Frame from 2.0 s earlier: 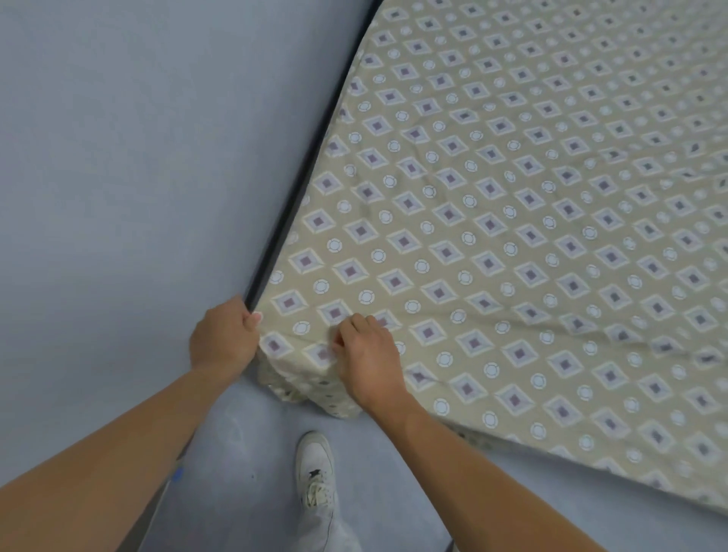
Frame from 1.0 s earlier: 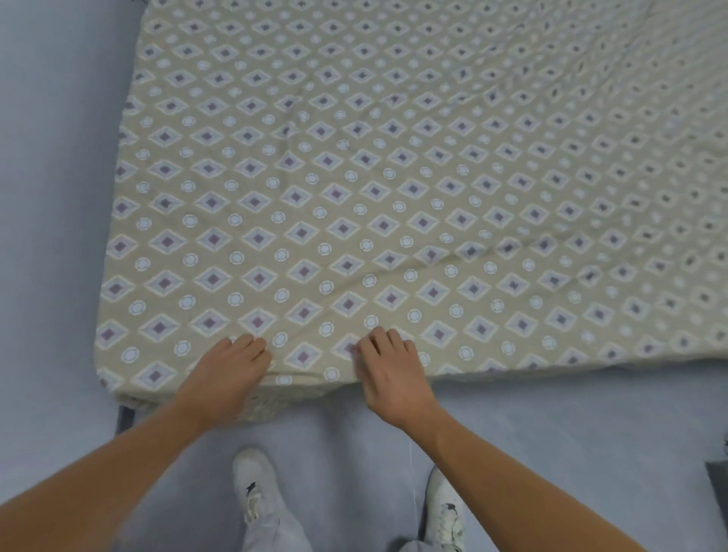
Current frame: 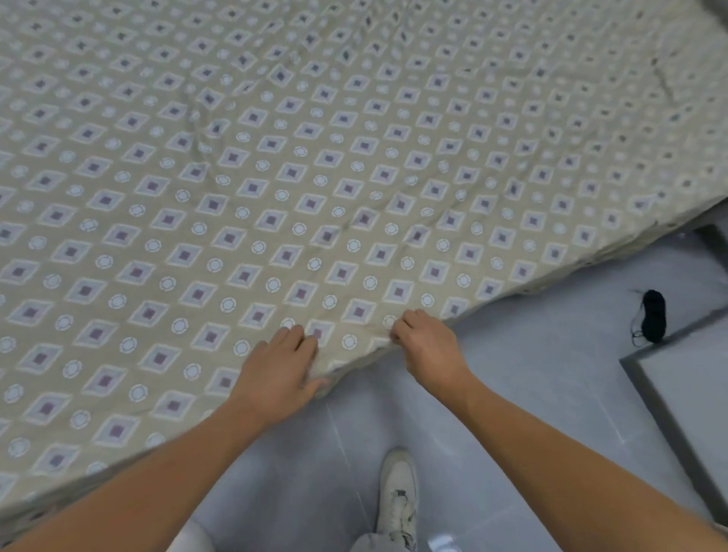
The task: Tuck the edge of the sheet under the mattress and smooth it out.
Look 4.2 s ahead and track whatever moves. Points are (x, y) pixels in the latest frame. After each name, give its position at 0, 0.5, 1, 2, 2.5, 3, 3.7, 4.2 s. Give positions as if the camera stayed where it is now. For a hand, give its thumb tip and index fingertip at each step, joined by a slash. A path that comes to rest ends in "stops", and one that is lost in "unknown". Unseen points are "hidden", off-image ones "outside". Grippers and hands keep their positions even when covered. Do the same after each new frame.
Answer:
beige diamond-patterned bed sheet: (296, 188) (392, 164) (406, 136) (569, 117) (583, 93) (602, 82) (678, 60) (687, 64)
left hand: (324, 380)/(306, 359) (340, 371)/(365, 354) (450, 311)/(443, 283) (585, 269)/(577, 225) (607, 248)/(607, 221) (665, 213)/(643, 183) outside/(707, 143) outside
right hand: (429, 361)/(408, 348) (494, 330)/(476, 316) (515, 282)/(515, 250) (635, 242)/(624, 212) (661, 220)/(653, 194) (692, 182)/(690, 162) outside outside

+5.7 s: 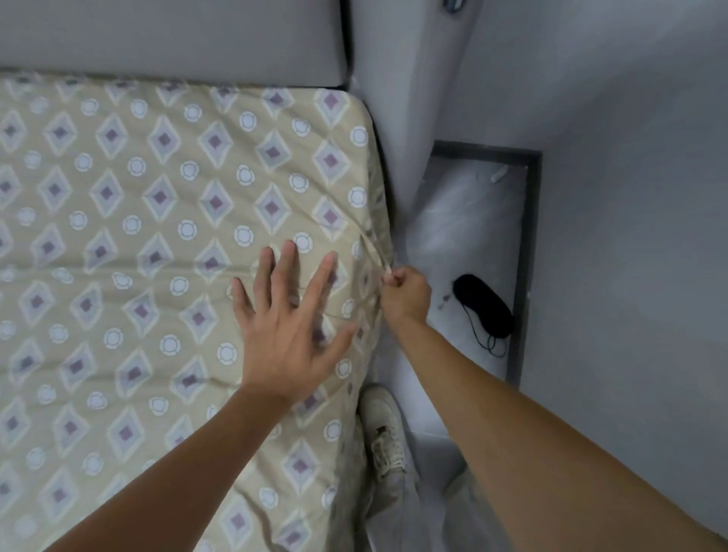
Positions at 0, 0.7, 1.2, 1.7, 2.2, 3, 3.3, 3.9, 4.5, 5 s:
beige diamond-patterned bed sheet: (176, 273) (200, 256) (185, 291) (198, 281) (205, 260) (229, 251) (234, 245) (239, 244) (233, 250) (210, 296)
left hand: (352, 318)/(325, 254) (363, 242)/(355, 178) (375, 241)/(348, 233) (382, 248)/(345, 218) (380, 225)/(349, 205) (371, 214)/(354, 195) (373, 210)/(352, 192) (374, 213)/(363, 192) (370, 212)/(346, 198) (372, 260)/(370, 249)
right hand: (390, 283)/(389, 288) (353, 280)/(355, 274) (351, 273)/(345, 263) (356, 263)/(343, 263) (375, 236)/(356, 239) (361, 219)/(361, 232) (370, 196)/(350, 197) (370, 202)/(361, 205) (373, 233)/(373, 229) (358, 290)/(354, 287)

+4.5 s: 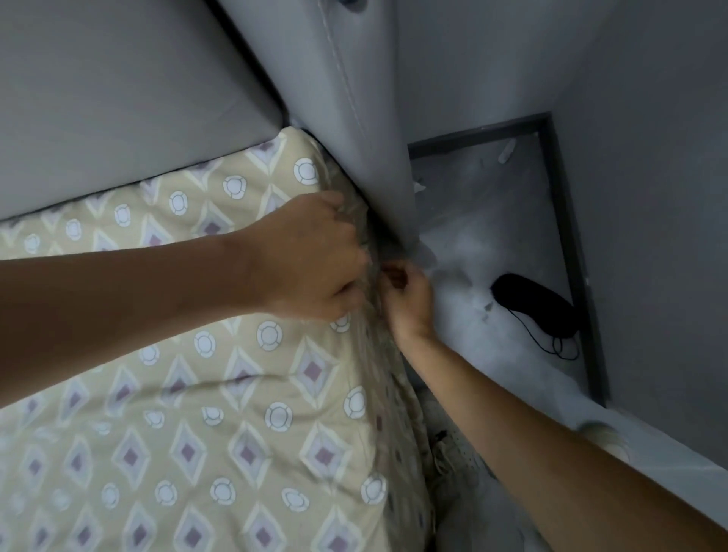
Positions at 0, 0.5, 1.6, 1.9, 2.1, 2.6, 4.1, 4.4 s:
beige diamond-patterned bed sheet: (210, 364) (202, 421) (199, 389) (195, 429) (189, 494) outside outside outside
left hand: (351, 276)/(316, 270) (373, 331)/(368, 315) (388, 437)/(346, 454) (393, 439)/(355, 443) outside outside outside outside
right hand: (376, 277)/(374, 273) (377, 345)/(372, 341) (378, 367)/(351, 384) (415, 457)/(401, 454) (395, 525)/(389, 498) outside/(409, 533) outside outside

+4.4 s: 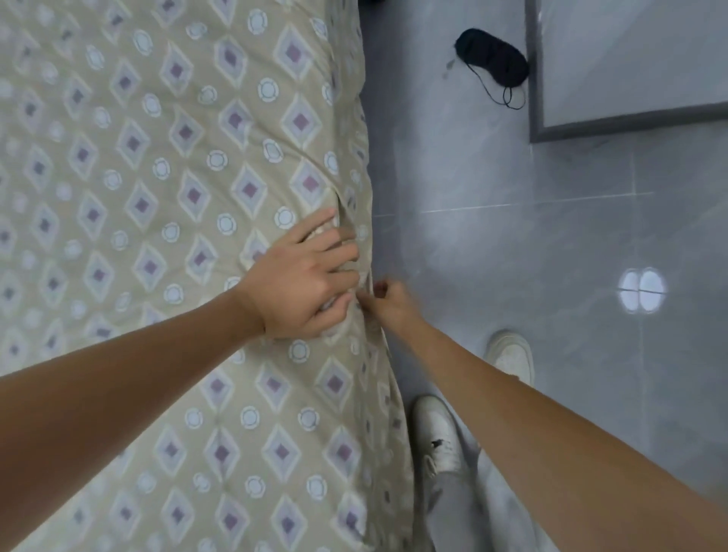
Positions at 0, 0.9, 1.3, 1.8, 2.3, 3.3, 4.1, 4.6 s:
beige diamond-patterned bed sheet: (188, 262) (205, 276) (199, 289) (199, 291) (200, 310) (211, 464) (208, 517) (224, 485)
left hand: (349, 289)/(337, 285) (356, 331)/(341, 328) (365, 358)/(325, 349) (346, 362)/(305, 364) (361, 356)/(319, 352) outside outside outside
right hand: (358, 290)/(370, 295) (362, 317)/(364, 318) (367, 334)/(362, 336) (338, 316)/(317, 338) (382, 384)/(370, 376) (383, 443)/(390, 454) (376, 503)/(360, 502) (354, 472)/(339, 485)

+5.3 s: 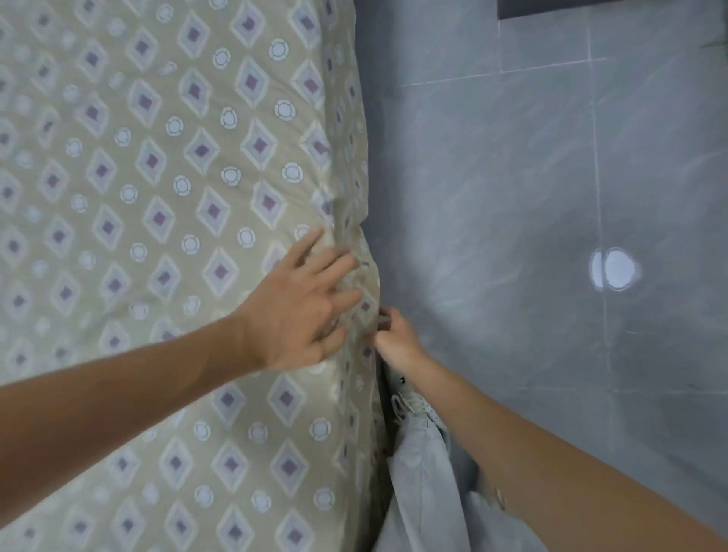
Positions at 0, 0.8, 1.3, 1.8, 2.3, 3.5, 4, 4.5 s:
beige diamond-patterned bed sheet: (188, 262) (207, 348) (198, 319) (203, 326) (196, 408) (206, 534) (190, 536) (198, 528)
left hand: (345, 326)/(342, 303) (359, 408)/(330, 411) (343, 421)/(303, 421) (346, 414)/(307, 420) (351, 440)/(335, 427) outside outside outside
right hand: (363, 334)/(370, 316) (350, 356)/(351, 340) (354, 323)/(318, 336) (351, 348)/(328, 366) (346, 458)/(359, 405) (365, 525)/(362, 504) (362, 510)/(341, 517) (341, 502)/(325, 525)

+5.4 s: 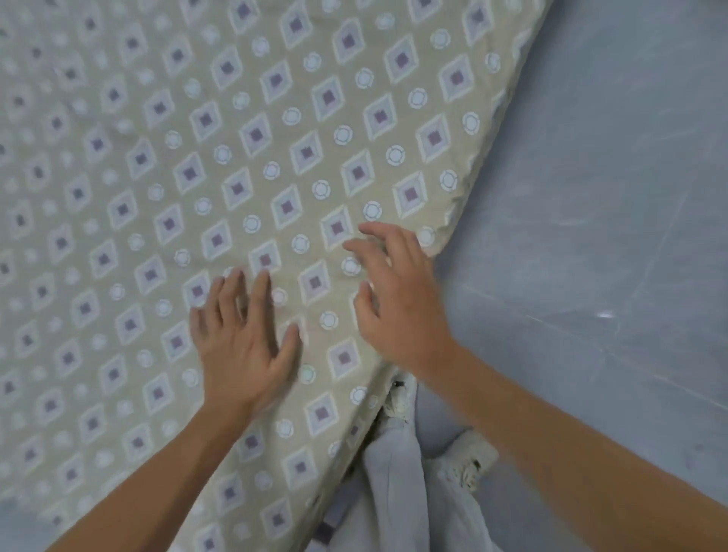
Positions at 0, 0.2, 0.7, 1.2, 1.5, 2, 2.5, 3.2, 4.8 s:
beige diamond-patterned bed sheet: (227, 216) (208, 220) (204, 270) (170, 269) (135, 321) (166, 452) (193, 442) (181, 490) (191, 508)
left hand: (290, 324)/(260, 275) (242, 331)/(196, 299) (247, 329)/(196, 300) (206, 347)/(162, 337) (237, 459)/(196, 474) outside (390, 510)/(379, 519) (323, 501)/(334, 444) outside/(256, 517)
right hand: (375, 287)/(356, 245) (284, 273)/(258, 232) (276, 277)/(238, 239) (273, 301)/(227, 293) (272, 407)/(240, 434) (308, 491)/(310, 492) (321, 459)/(313, 478) (304, 517)/outside (295, 506)/(287, 532)

